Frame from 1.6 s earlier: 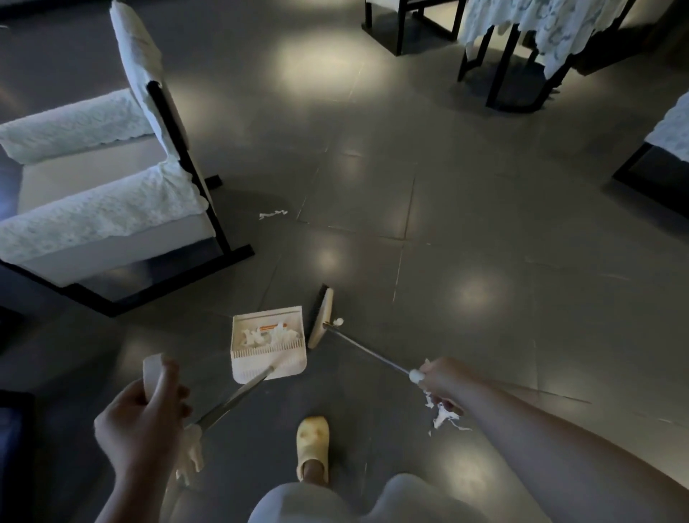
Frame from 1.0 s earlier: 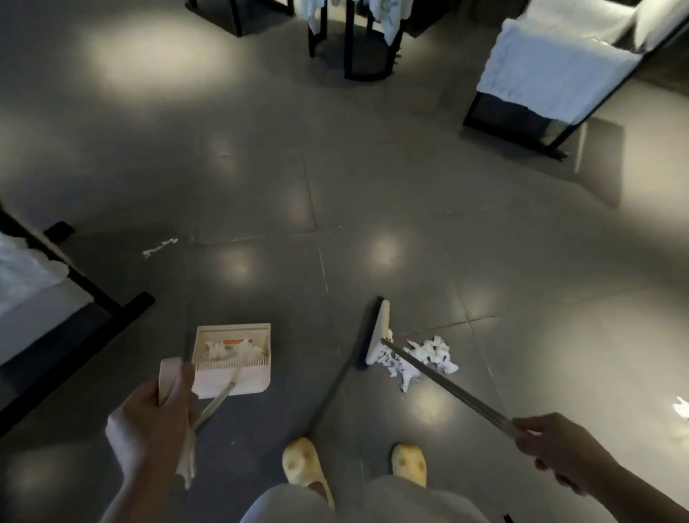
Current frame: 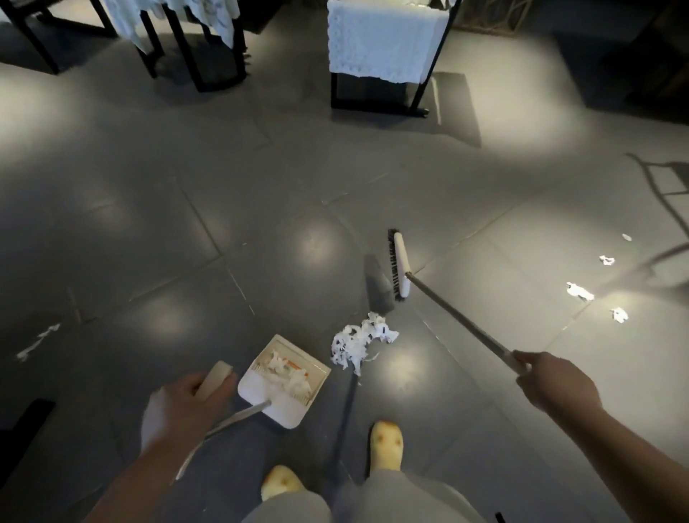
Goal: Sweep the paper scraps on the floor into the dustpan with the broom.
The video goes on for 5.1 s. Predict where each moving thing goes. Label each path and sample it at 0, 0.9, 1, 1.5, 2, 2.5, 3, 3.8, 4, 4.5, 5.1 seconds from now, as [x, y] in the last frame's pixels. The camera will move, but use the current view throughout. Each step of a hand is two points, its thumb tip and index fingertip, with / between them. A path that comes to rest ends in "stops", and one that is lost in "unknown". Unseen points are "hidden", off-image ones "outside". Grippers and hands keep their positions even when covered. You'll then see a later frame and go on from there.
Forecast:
long-handled broom: [452, 312] [411, 364] [405, 364] [401, 378] [386, 391] [368, 423] [381, 386] [347, 400] [369, 397] [332, 423] [343, 438]
beige long-handled dustpan: [281, 387] [323, 392] [321, 392] [285, 411] [297, 419] [295, 424] [269, 406] [269, 408] stops
pile of white paper scraps: [358, 340] [358, 340] [358, 340] [358, 340] [351, 352] [340, 367] [321, 368] [310, 385] [312, 386] [303, 385] [303, 380]
left hand: [232, 375]/[223, 398] [305, 332]/[287, 334] [307, 335]/[288, 341] [282, 342]/[261, 349] [304, 348]/[288, 356] [306, 342]/[294, 359] [263, 326]/[257, 334] [269, 328]/[264, 332] [273, 335]/[266, 343] [271, 333]/[267, 340] [276, 333]/[269, 337]
right hand: [527, 370]/[514, 347] [437, 433]/[429, 402] [431, 436]/[422, 407] [428, 447]/[421, 416] [401, 436]/[398, 430] [386, 481]/[377, 476] [412, 437]/[408, 427] [395, 485]/[390, 453] [391, 479]/[384, 455] [371, 490]/[365, 482] [358, 508]/[355, 514]

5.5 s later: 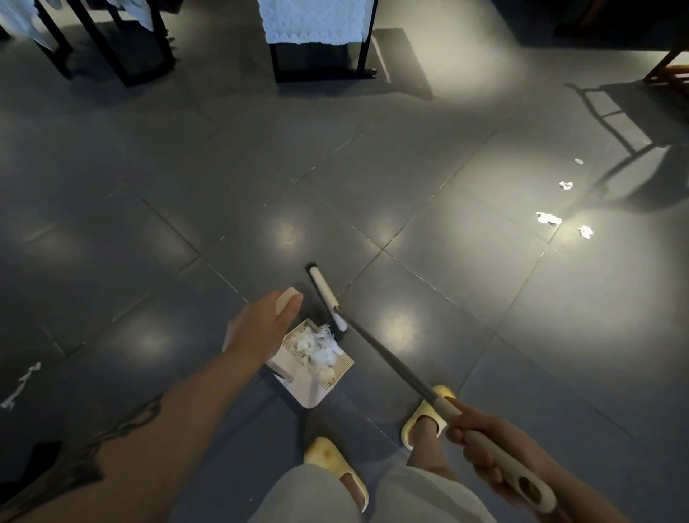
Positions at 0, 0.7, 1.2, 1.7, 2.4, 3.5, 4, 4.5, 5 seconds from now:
long-handled broom: [388, 356] [380, 372] [391, 351] [388, 305] [307, 234] [97, 176] outside outside outside
beige long-handled dustpan: [308, 370] [300, 366] [301, 366] [293, 362] [239, 319] outside outside outside outside
pile of white paper scraps: [319, 347] [307, 343] [306, 345] [291, 345] [219, 300] outside outside outside outside
left hand: [296, 295]/[288, 306] [284, 287]/[277, 298] [289, 290]/[279, 307] [255, 330]/[259, 356] [184, 396]/[218, 423] outside outside outside outside
right hand: [449, 424]/[438, 418] [453, 437]/[431, 423] [450, 410]/[432, 396] [428, 342]/[417, 340] [354, 256]/[350, 255] [140, 171]/[137, 174] [60, 153]/[44, 162] outside outside

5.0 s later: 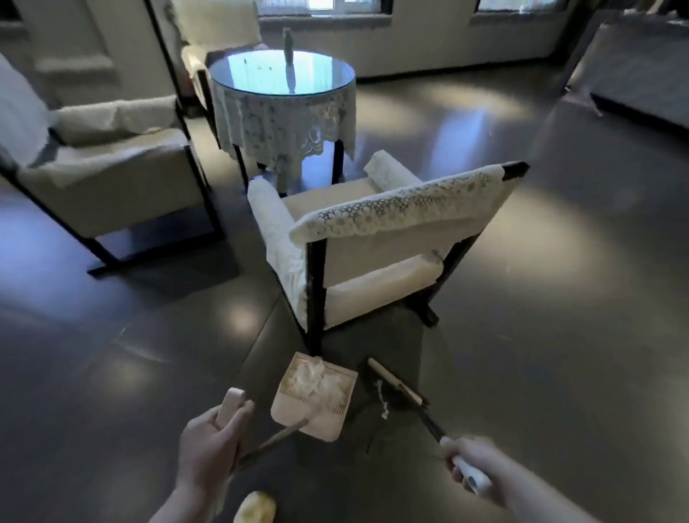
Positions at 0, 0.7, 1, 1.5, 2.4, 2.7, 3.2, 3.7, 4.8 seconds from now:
long-handled broom: [426, 419] [423, 443] outside outside outside outside outside hidden hidden
beige long-handled dustpan: [312, 402] outside outside hidden hidden hidden hidden hidden hidden
pile of white paper scraps: [317, 382] outside outside hidden hidden hidden hidden hidden hidden
thin white paper strip: [382, 399] [373, 443] outside outside outside hidden hidden hidden hidden
left hand: [262, 399]/[238, 438] outside outside unknown
right hand: [440, 459]/[442, 462] [451, 474]/[446, 467] outside outside outside outside outside unknown

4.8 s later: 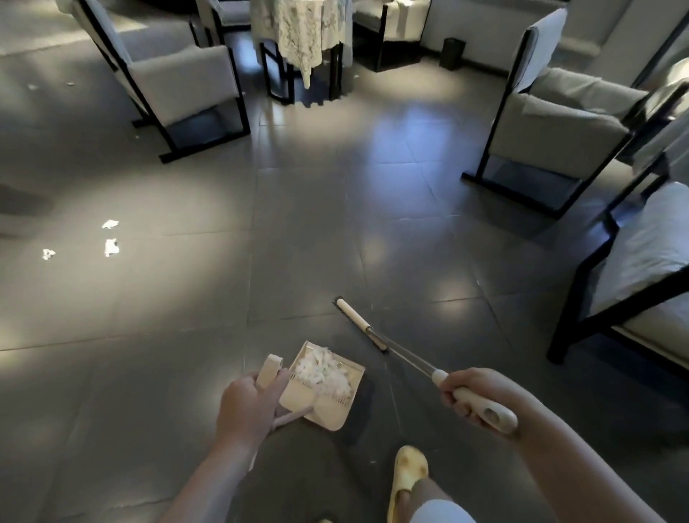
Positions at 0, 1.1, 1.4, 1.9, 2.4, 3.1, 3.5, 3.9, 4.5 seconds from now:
long-handled broom: [404, 354] [473, 160] [455, 123] [462, 95] [468, 63] [473, 32] [493, 20] [492, 12] [490, 6]
beige long-handled dustpan: [321, 391] [414, 158] [410, 113] [428, 93] [445, 51] [449, 16] [469, 10] [475, 5] outside
pile of white paper scraps: [323, 372] [416, 148] [414, 106] [432, 88] [447, 46] [451, 12] [471, 6] [477, 2] outside
left hand: [284, 370]/[280, 404] [381, 143]/[374, 161] [387, 102]/[380, 113] [415, 78]/[405, 90] [432, 34]/[427, 47] [447, 8]/[441, 17] [458, 0]/[455, 9] outside/[463, 2] outside
right hand: [440, 391]/[438, 396] [484, 175]/[485, 175] [460, 140]/[459, 143] [460, 113]/[458, 112] [472, 73]/[471, 76] [474, 43]/[472, 43] [491, 30]/[491, 29] [492, 22]/[491, 20] [492, 13]/[492, 13]

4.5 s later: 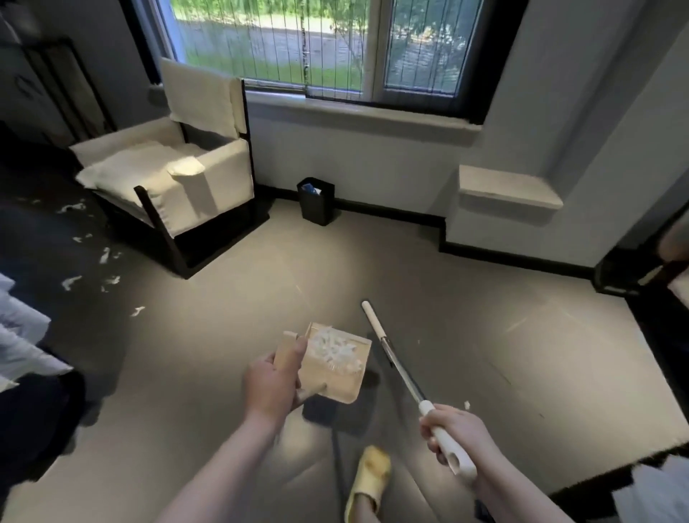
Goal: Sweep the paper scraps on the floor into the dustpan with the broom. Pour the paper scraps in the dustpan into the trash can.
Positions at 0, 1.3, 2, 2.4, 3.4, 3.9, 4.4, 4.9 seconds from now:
long-handled broom: [402, 372] [353, 154] [346, 138] [333, 147] [328, 148] [331, 147] [344, 142] [349, 140]
beige long-handled dustpan: [334, 369] [318, 154] [316, 137] [304, 136] [300, 150] [297, 147] [297, 137] [289, 117]
pile of white paper scraps: [336, 349] [315, 203] [316, 189] [309, 190] [309, 198] [301, 188] [291, 176] [278, 150]
left hand: [303, 338]/[299, 373] [305, 140]/[306, 156] [306, 128]/[308, 138] [296, 128]/[296, 137] [299, 151]/[301, 154] [299, 157]/[299, 160] [308, 154]/[310, 157] [306, 146]/[296, 150]
right hand: [425, 429]/[423, 420] [362, 168]/[360, 166] [353, 146]/[351, 146] [336, 153]/[337, 156] [330, 153]/[332, 156] [337, 152]/[335, 153] [353, 150]/[352, 149] [357, 149]/[354, 149]

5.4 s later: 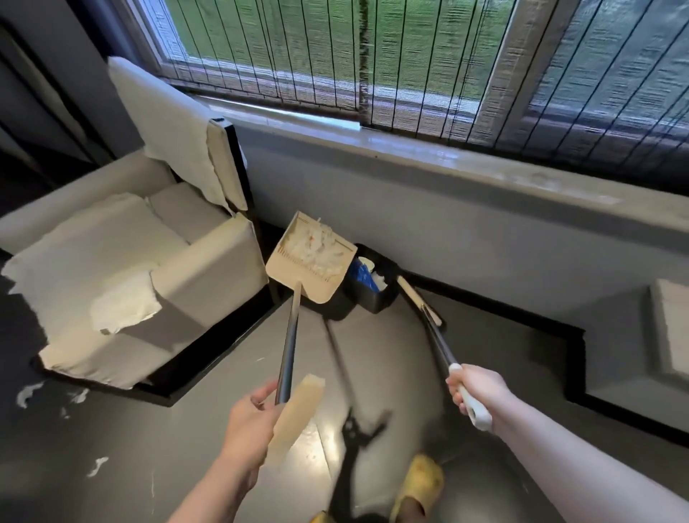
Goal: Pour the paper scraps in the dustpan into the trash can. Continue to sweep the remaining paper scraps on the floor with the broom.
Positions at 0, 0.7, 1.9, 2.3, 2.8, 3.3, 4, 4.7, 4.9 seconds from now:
long-handled broom: [439, 340] [437, 375] [452, 356] [456, 359] [451, 362] [440, 380] [446, 426] outside outside
beige long-handled dustpan: [309, 262] [345, 242] [367, 231] [368, 218] [354, 225] [338, 237] [347, 288] outside outside
pile of white paper scraps: [317, 247] [363, 242] [374, 272] stops
left hand: [289, 403]/[279, 384] [290, 373]/[286, 336] [274, 361]/[290, 322] [267, 360]/[287, 321] [265, 365]/[281, 323] [259, 385]/[272, 346] [275, 423]/[276, 380] outside outside
right hand: [453, 389]/[449, 385] [453, 431]/[450, 425] [471, 416]/[468, 402] [476, 421]/[469, 408] [471, 422]/[467, 407] [461, 437]/[456, 429] [463, 500]/[454, 487] outside outside

